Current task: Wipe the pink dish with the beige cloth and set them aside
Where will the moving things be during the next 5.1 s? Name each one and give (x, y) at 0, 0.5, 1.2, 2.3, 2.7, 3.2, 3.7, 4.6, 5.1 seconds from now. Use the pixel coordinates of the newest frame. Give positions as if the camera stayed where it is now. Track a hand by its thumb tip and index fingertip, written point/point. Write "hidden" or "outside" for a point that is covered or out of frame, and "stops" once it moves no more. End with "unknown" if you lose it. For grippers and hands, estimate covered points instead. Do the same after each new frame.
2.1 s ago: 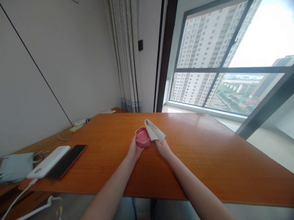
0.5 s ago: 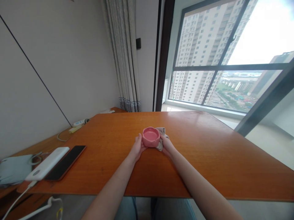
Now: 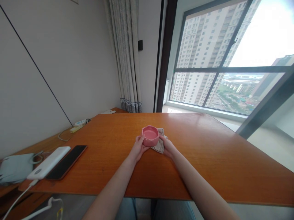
pink dish: (150, 136) (153, 141) (156, 142) (155, 141) (152, 137) (154, 144) (142, 132) (194, 138) (199, 138)
beige cloth: (160, 142) (161, 141) (164, 139) (163, 138) (161, 143) (162, 142) (152, 153) (153, 159) (154, 157)
left hand: (144, 135)/(146, 135) (146, 137)/(149, 138) (148, 139)/(150, 142) (150, 142)/(151, 137) (145, 135)/(148, 136) (147, 138)/(152, 138) (138, 132)/(139, 131) (152, 143)/(153, 142) (149, 148)/(152, 146)

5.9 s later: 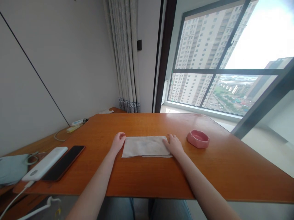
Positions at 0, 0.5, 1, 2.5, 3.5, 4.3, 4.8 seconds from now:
beige cloth: (147, 147) (146, 147) (148, 146) (148, 146) (158, 146) (160, 146) (161, 149)
left hand: (126, 135)/(125, 135) (130, 148)/(123, 152) (129, 145)/(127, 145) (129, 145)/(127, 148) (168, 154)/(170, 148) (171, 158)/(170, 154) (161, 148)/(156, 139)
right hand: (164, 139)/(167, 137) (167, 149)/(171, 151) (169, 149)/(170, 148) (151, 149)/(149, 142) (167, 141)/(168, 137) (168, 145)/(171, 143) (166, 146)/(168, 143)

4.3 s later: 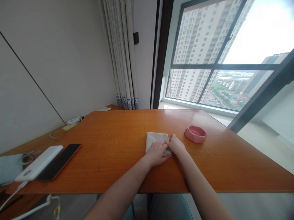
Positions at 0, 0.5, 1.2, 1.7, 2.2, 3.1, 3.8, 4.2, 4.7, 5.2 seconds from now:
beige cloth: (157, 142) (159, 145) (214, 158) (219, 160) stops
left hand: (169, 154)/(167, 150) (158, 144)/(153, 135) unknown
right hand: (166, 141)/(169, 139) (164, 142)/(166, 139) (222, 152)/(218, 151) (141, 140)/(140, 136) (145, 136)/(146, 141) (145, 136)/(146, 141) (146, 136)/(146, 141) (145, 136)/(146, 141) (156, 133)/(154, 133) (192, 140)/(197, 136)

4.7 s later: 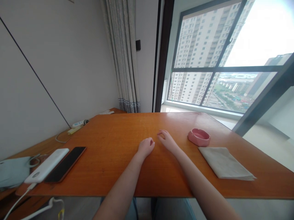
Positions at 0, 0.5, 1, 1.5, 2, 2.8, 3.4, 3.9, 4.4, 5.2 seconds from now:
pink dish: (199, 137) (198, 138) (180, 138) (130, 138) (96, 137) stops
beige cloth: (224, 163) (224, 163) (224, 163) (224, 163) (219, 161) (220, 162) (142, 162) (92, 160) (90, 161) (90, 161)
left hand: (153, 143)/(153, 144) (154, 144)/(153, 146) (161, 149)/(165, 139) (130, 148)/(129, 144) (100, 144)/(98, 138) (106, 142)/(105, 135) (136, 160)/(138, 155) (84, 158)/(80, 151) (154, 158)/(156, 156) (154, 147)/(156, 147)
right hand: (158, 136)/(157, 136) (195, 143)/(200, 138) (179, 146)/(182, 143) (167, 160)/(166, 144) (225, 159)/(224, 151) (224, 156)/(228, 156) (151, 157)/(149, 154) (152, 168)/(149, 163) (155, 156)/(153, 158) (150, 144)/(151, 150)

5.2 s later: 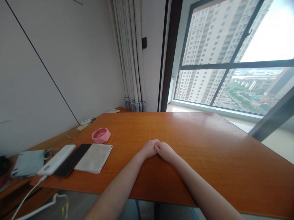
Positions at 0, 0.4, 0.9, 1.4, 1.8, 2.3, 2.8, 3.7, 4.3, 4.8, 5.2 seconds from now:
pink dish: (101, 136) (101, 136) (101, 136) (101, 136) (101, 136) (102, 135) (109, 133) (156, 147) stops
beige cloth: (94, 158) (94, 158) (94, 158) (94, 158) (94, 158) (94, 158) (94, 158) (94, 158) (94, 158) (97, 157) (117, 145)
left hand: (159, 148)/(160, 148) (159, 148)/(160, 148) (159, 147)/(160, 148) (159, 148)/(160, 148) (152, 143)/(153, 139) (108, 135)/(104, 133) (117, 137)/(115, 136) (162, 157)/(160, 153) (131, 148)/(133, 142) (93, 152)/(87, 156) unknown
right hand: (155, 144)/(155, 150) (155, 145)/(155, 150) (154, 144)/(154, 150) (155, 145)/(154, 150) (154, 144)/(154, 150) (155, 147)/(156, 151) (156, 146)/(156, 149) (161, 139)/(158, 136) (160, 140)/(157, 137) (160, 135)/(160, 131) (159, 136)/(158, 133)

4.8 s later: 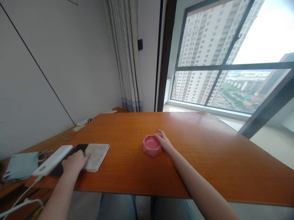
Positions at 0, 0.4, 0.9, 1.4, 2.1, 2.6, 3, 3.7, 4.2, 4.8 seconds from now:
pink dish: (152, 145) (152, 145) (152, 145) (152, 145) (151, 147) (150, 145) (149, 137) (144, 138) (149, 136) (144, 139)
beige cloth: (94, 156) (113, 145) (147, 124) (170, 126) (150, 139) (152, 143) (153, 137) (147, 140) (150, 138) (148, 140)
right hand: (156, 134)/(156, 130) (155, 135)/(154, 133) (161, 128)/(158, 126) (172, 129)/(171, 122) (153, 144)/(152, 138) (147, 154)/(150, 148) (147, 144)/(150, 144) (145, 147)/(147, 147) (149, 144)/(148, 145) (151, 147)/(148, 146)

